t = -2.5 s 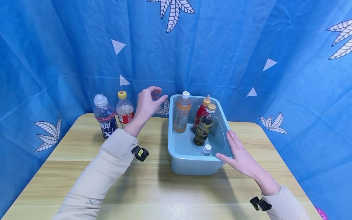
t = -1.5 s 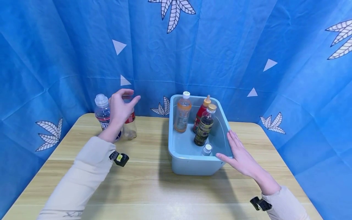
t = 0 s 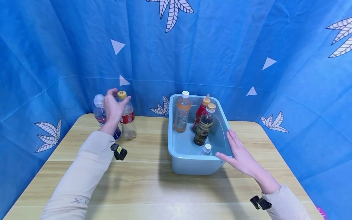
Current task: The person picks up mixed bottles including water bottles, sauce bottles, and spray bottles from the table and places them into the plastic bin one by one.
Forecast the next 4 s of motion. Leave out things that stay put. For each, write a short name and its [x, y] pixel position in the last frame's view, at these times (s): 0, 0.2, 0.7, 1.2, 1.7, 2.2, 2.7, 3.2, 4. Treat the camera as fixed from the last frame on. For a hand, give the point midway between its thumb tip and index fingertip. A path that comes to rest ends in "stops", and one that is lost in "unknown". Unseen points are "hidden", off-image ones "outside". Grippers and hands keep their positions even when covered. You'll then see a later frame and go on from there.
clear cola bottle with red label and yellow cap: [127, 117] [127, 117] [128, 116] [128, 116] [131, 116] [133, 115] [138, 110] [142, 108] [151, 101]
left hand: [119, 92] [119, 92] [119, 94] [120, 93] [126, 90] [130, 87] [134, 80] [139, 74] [154, 62]

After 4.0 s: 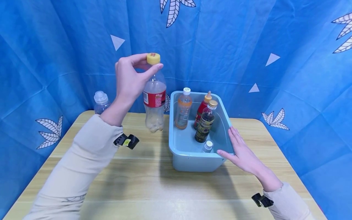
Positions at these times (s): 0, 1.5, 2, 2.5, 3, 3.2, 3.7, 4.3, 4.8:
clear cola bottle with red label and yellow cap: [155, 97] [184, 94] [188, 96] [187, 102] [186, 109] [186, 112] [184, 117] [185, 122] [185, 122]
left hand: [155, 58] [192, 54] [197, 60] [195, 70] [193, 81] [192, 84] [189, 92] [189, 99] [189, 101]

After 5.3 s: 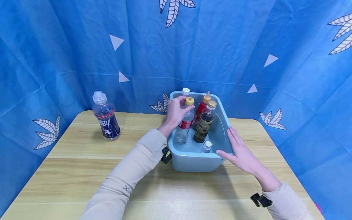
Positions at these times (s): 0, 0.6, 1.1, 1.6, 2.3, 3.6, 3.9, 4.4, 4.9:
left hand: [189, 102] [190, 100] [189, 100] [187, 100] [173, 102] [136, 113] [125, 115] [109, 113] [97, 108]

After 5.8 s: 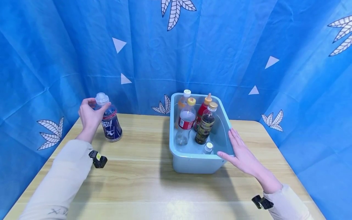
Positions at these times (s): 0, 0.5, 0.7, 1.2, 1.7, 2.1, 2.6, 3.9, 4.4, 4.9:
sports drink bottle with dark blue label: [109, 119] [111, 118] [112, 118] [117, 117] [124, 115] [130, 116] [135, 117] [162, 108] [174, 105] [187, 109]

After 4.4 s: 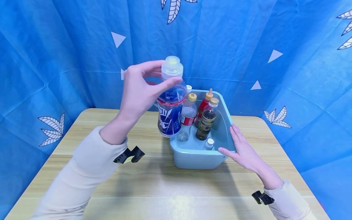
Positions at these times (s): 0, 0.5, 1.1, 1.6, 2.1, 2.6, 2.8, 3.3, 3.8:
sports drink bottle with dark blue label: [171, 103] [184, 106] [191, 114] [191, 124] [189, 130] [189, 134] [189, 134] [189, 136] hidden
left hand: [172, 69] [187, 73] [196, 87] [196, 101] [193, 110] [193, 115] [193, 117] [192, 119] unknown

